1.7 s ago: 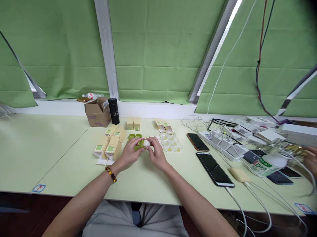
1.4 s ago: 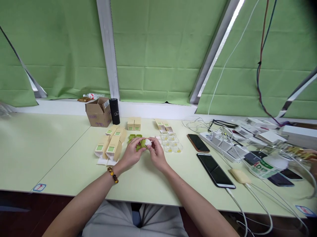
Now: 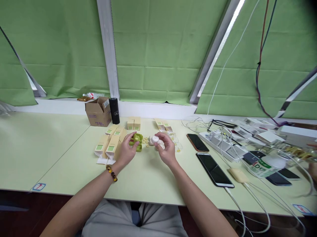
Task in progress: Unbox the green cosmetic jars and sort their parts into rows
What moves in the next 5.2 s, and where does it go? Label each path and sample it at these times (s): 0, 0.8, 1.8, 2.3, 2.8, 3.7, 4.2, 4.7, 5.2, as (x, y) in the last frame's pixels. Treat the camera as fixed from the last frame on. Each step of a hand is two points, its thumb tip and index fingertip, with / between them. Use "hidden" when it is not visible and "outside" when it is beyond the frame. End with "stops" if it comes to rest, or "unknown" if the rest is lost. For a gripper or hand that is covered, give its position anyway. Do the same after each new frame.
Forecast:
white inner cosmetic pot: (155, 139) (152, 146) hidden hidden hidden hidden hidden hidden hidden
green square jar lid: (137, 138) (138, 138) (141, 140) (146, 144) stops
left hand: (138, 141)/(136, 132) (139, 141)/(137, 132) (143, 145)/(140, 136) (144, 145)/(146, 149) (143, 145)/(143, 139) (142, 145)/(143, 146) (142, 146)/(145, 141) (142, 147)/(146, 145) (143, 148)/(146, 139)
right hand: (155, 142)/(156, 137) (157, 150)/(151, 147) (152, 145)/(152, 139) (145, 150)/(147, 139) (145, 150)/(146, 140) (145, 150)/(145, 140) (148, 149)/(147, 138) (148, 150)/(144, 141) (149, 148)/(146, 143)

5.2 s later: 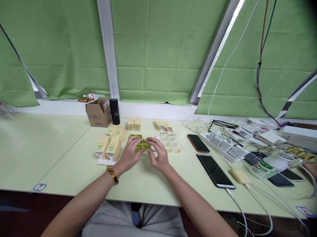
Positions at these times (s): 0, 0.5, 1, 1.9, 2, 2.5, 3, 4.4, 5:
green square jar lid: (145, 145) (146, 147) (149, 145) (147, 146) (146, 146) (144, 143) hidden (131, 146) (132, 148)
tiny pale yellow spatula: hidden hidden hidden (147, 145) (147, 146) (146, 146) (152, 139) (145, 147) (146, 147)
right hand: (149, 149)/(146, 143) (151, 147)/(146, 147) (153, 144)/(149, 145) (152, 147)/(148, 149) (152, 147)/(148, 149) (151, 150)/(146, 151) (156, 141)/(155, 141) (147, 146)/(145, 149) (148, 147)/(146, 149)

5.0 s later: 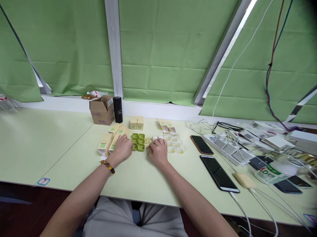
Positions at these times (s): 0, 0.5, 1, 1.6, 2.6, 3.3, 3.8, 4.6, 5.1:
beige carton with green label: (140, 124) (140, 124) (140, 124) (140, 124) (147, 125) (148, 140) (147, 142) stops
left hand: (129, 147)/(130, 150) (130, 147)/(131, 150) (132, 145)/(132, 144) (133, 129)/(135, 122) (144, 125)/(142, 119) (146, 144)/(140, 134) (144, 148)/(143, 137) (141, 147)/(146, 142) (142, 149)/(146, 141)
right hand: (150, 146)/(149, 149) (150, 149)/(147, 151) (161, 141)/(158, 142) (142, 159)/(146, 165) (153, 148)/(153, 144) (151, 148)/(158, 136) (152, 147)/(154, 138) (153, 148)/(155, 137) (155, 147)/(155, 136)

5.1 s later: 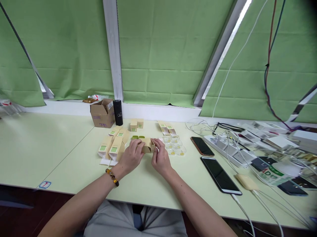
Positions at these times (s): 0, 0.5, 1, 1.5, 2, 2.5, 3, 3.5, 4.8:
beige carton with green label: (146, 145) (148, 146) (148, 147) (146, 146) (146, 146) (144, 145) (146, 146) (140, 136) (152, 139)
clear cosmetic jar with green lid: hidden hidden hidden hidden hidden (145, 145) (150, 147) (154, 146) (144, 165)
left hand: (142, 151)/(146, 143) (143, 153)/(145, 144) (144, 154)/(147, 141) (143, 152)/(146, 138) (142, 151)/(143, 136) (140, 151)/(143, 137) (138, 150)/(149, 140) (135, 144)/(137, 132) (141, 146)/(142, 138)
right hand: (155, 149)/(154, 138) (161, 143)/(162, 137) (160, 150)/(154, 146) (153, 154)/(144, 151) (157, 147)/(152, 138) (154, 147)/(151, 146) (151, 145)/(152, 148) (159, 141)/(160, 143) (155, 142)/(151, 141)

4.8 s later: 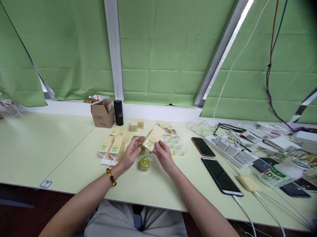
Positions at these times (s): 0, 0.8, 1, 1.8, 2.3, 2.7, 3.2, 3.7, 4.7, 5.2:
beige carton with green label: (153, 139) (148, 142) (147, 142) (150, 140) (150, 141) (152, 140) (149, 152) (147, 155) (147, 126) (153, 127)
left hand: (142, 147)/(143, 138) (144, 149)/(143, 140) (144, 149)/(142, 140) (145, 149)/(143, 141) (145, 150)/(141, 140) (140, 142)/(139, 137) (140, 146)/(137, 136) (138, 148)/(140, 144) (147, 126)/(145, 131) (153, 127)/(151, 129)
right hand: (155, 143)/(152, 142) (150, 145)/(149, 143) (149, 145)/(148, 143) (153, 143)/(151, 144) (153, 143)/(151, 143) (155, 143)/(155, 141) (151, 151)/(154, 149) (148, 154)/(152, 152) (166, 142)/(170, 137) (164, 142)/(166, 139)

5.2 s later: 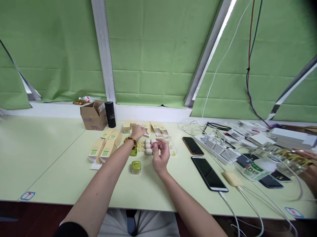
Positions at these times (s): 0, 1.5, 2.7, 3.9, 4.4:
clear cosmetic jar with green lid: (136, 167) (136, 167) (141, 145) (138, 148) (138, 146)
left hand: (145, 129)/(143, 130) (136, 162)/(139, 155) (137, 140)/(138, 146) (136, 152)/(138, 144) (137, 149)/(134, 140)
right hand: (155, 144)/(157, 141) (152, 147)/(150, 146) (142, 152)/(146, 142) (139, 153)/(142, 142) (141, 151)/(144, 141)

